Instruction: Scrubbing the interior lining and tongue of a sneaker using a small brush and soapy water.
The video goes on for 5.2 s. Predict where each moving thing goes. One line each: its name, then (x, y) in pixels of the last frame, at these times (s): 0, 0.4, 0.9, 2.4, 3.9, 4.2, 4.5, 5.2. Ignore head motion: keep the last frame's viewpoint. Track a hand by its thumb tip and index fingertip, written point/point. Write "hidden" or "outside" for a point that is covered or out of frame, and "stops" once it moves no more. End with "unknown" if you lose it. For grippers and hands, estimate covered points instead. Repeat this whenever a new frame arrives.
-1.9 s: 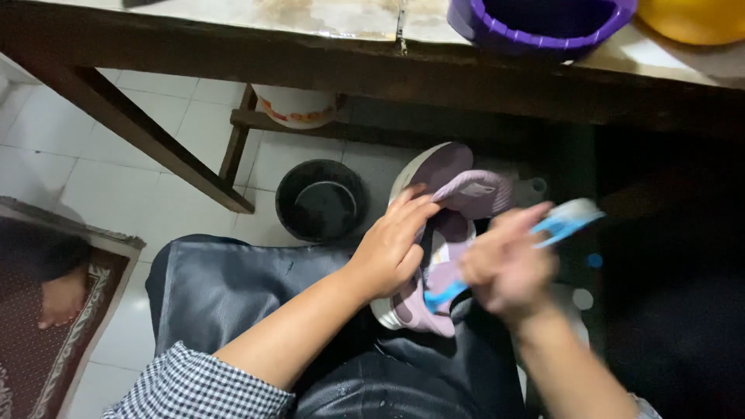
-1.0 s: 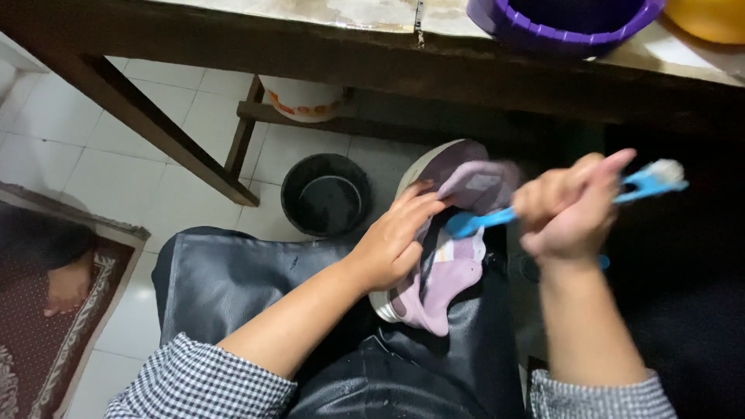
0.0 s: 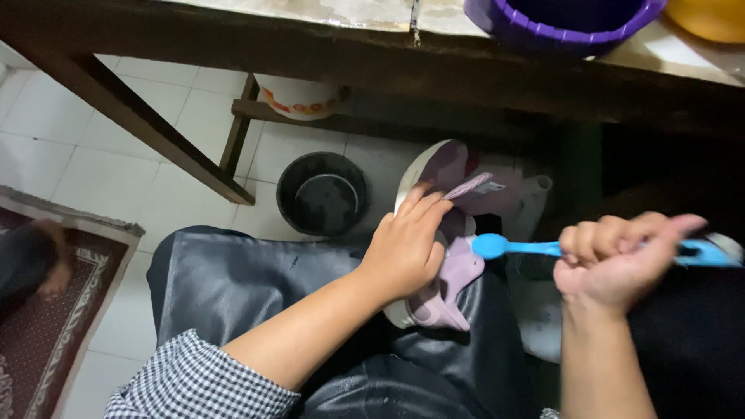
blue long-handled brush: (605, 249) (573, 257) (556, 244) (594, 283) (524, 314) (531, 317) (507, 310) (565, 306)
left hand: (431, 244)/(448, 204) (428, 243)/(445, 205) (410, 241)/(428, 203) (407, 243)/(432, 208) (412, 235)/(437, 205) (408, 233)/(435, 202) (405, 231)/(434, 201) (413, 235)/(433, 207)
right hand: (699, 230)/(623, 253) (645, 226)/(581, 257) (625, 203)/(576, 239) (689, 285)/(612, 286) (509, 305)/(519, 324) (513, 309)/(521, 327) (477, 296)/(486, 319) (523, 267)/(525, 321)

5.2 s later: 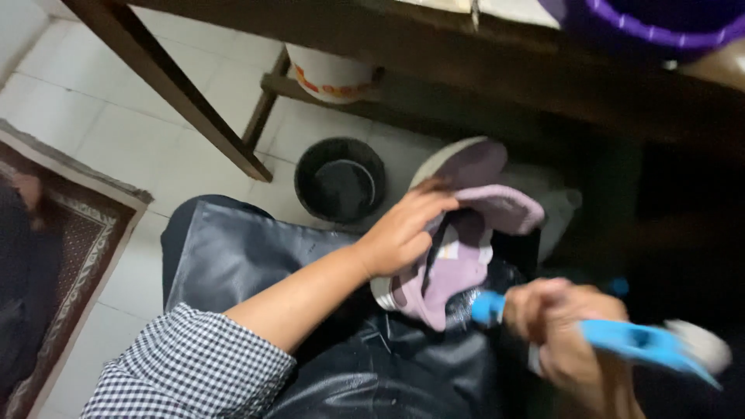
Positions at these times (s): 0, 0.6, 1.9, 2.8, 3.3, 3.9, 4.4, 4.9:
blue long-handled brush: (594, 332) (593, 329) (529, 322) (565, 290) (604, 253) (563, 274) (608, 270) (553, 268)
right hand: (551, 282)/(544, 340) (571, 280)/(548, 336) (496, 303)/(510, 328) (585, 262)/(532, 303) (647, 219)/(582, 257) (607, 241)/(566, 276) (647, 235)/(584, 275) (585, 232)/(538, 278)

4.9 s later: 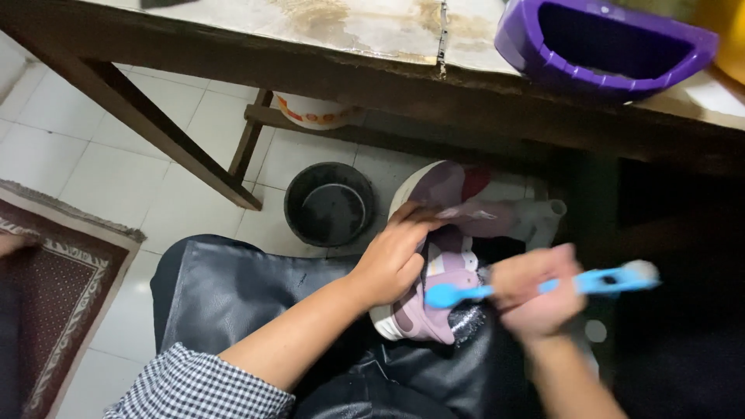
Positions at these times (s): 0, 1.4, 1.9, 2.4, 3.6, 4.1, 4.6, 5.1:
lilac sneaker: (438, 251) (414, 275) outside outside (364, 218) (481, 377) (431, 302) (439, 237)
blue long-handled brush: (541, 287) (646, 403) outside hidden (519, 392) (521, 398) (525, 413) (484, 385)
left hand: (414, 255)/(447, 223) (369, 316)/(401, 269) (252, 40)/(326, 3) (279, 41)/(360, 7) (359, 219)/(345, 202) (394, 382)/(401, 265) (440, 355)/(373, 276) (398, 247)/(424, 247)
right hand: (569, 251)/(529, 297) outside outside unknown

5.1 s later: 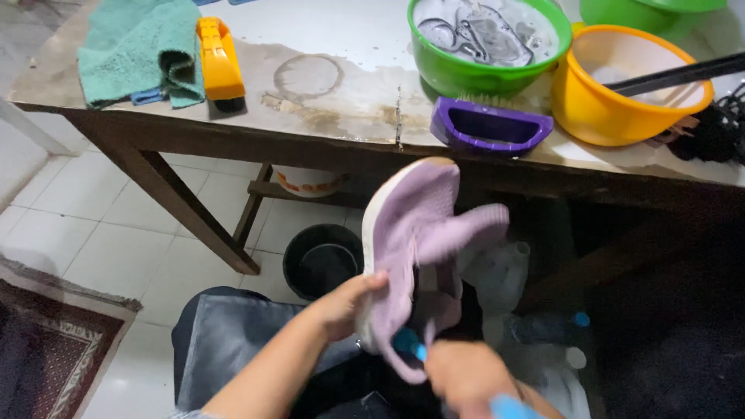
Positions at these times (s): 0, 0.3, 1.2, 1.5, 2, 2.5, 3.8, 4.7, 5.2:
lilac sneaker: (417, 265) (450, 346) (349, 254) (393, 277) (416, 296) (389, 295) (349, 281) (350, 152) (351, 267)
blue long-handled brush: (466, 382) (465, 381) (461, 379) (484, 347) (467, 354) (448, 362) (505, 314) outside (482, 353)
left hand: (384, 275)/(407, 277) (396, 333)/(385, 276) (344, 299)/(340, 270) (371, 318)/(368, 271) (410, 357)/(360, 246) (387, 326)/(364, 235) (310, 262)/(306, 213) (298, 138)/(280, 54) (331, 260)/(335, 201)
right hand: (441, 374)/(457, 391) (453, 375)/(446, 400) (470, 380)/(472, 398) (440, 319)/(441, 336) (402, 340)/(394, 317) (397, 346)/(408, 360) (455, 306)/(471, 331) outside (461, 345)/(465, 364)

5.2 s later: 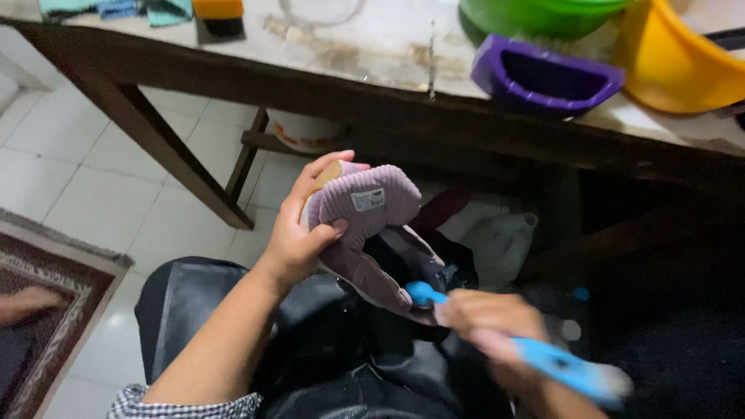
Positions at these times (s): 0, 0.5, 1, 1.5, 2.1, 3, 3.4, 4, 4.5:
lilac sneaker: (370, 236) (383, 253) (385, 251) (400, 246) (369, 257) (327, 247) (317, 249) (340, 239) (364, 238)
blue long-handled brush: (512, 340) (475, 346) (476, 332) (474, 332) (487, 328) (442, 316) (433, 318) (444, 285) (439, 308)
left hand: (349, 227)/(354, 159) (359, 245)/(365, 173) (368, 238)/(372, 167) (386, 237)/(394, 167) (345, 243)/(347, 176) (304, 251)/(302, 186) (278, 245)/(281, 189) (306, 261)/(331, 238) (335, 251)/(364, 246)
right hand: (492, 331)/(488, 348) (444, 305)/(444, 349) (445, 294)/(444, 338) (438, 287)/(442, 333) (462, 286)/(461, 331) (416, 317)/(425, 331) (431, 317)/(450, 345) (437, 258)/(447, 303) (414, 287)/(430, 325)

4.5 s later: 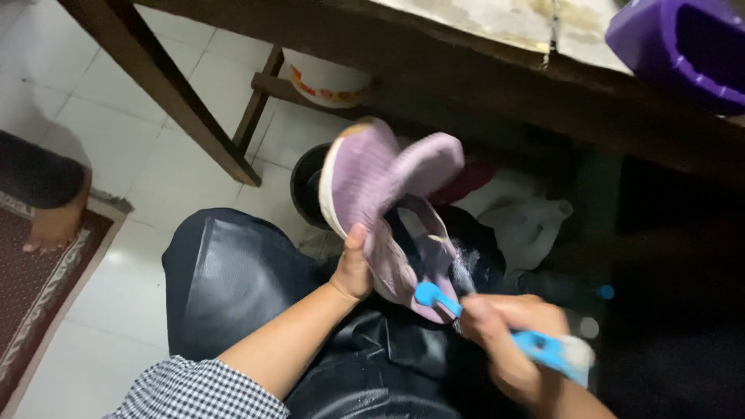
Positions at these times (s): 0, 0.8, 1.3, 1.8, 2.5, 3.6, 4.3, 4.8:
lilac sneaker: (393, 218) (407, 210) (420, 215) (419, 216) (430, 217) (428, 215) (426, 215) (415, 233)
blue long-handled brush: (503, 332) (524, 337) (621, 359) (552, 353) (592, 358) (598, 369) (583, 374) (604, 364)
left hand: (361, 230)/(391, 225) (375, 220)/(403, 220) (386, 220)/(417, 220) (381, 216)/(414, 211) (394, 217)/(411, 217) (386, 217)/(415, 220) (387, 211)/(417, 213) (380, 249)/(413, 231)
right hand: (478, 305)/(485, 346) (490, 304)/(524, 357) (554, 308)/(557, 358) (492, 315)/(539, 357) (548, 342)/(554, 365) (550, 342)/(537, 345) (593, 391)/(595, 409) (614, 363)/(611, 391)

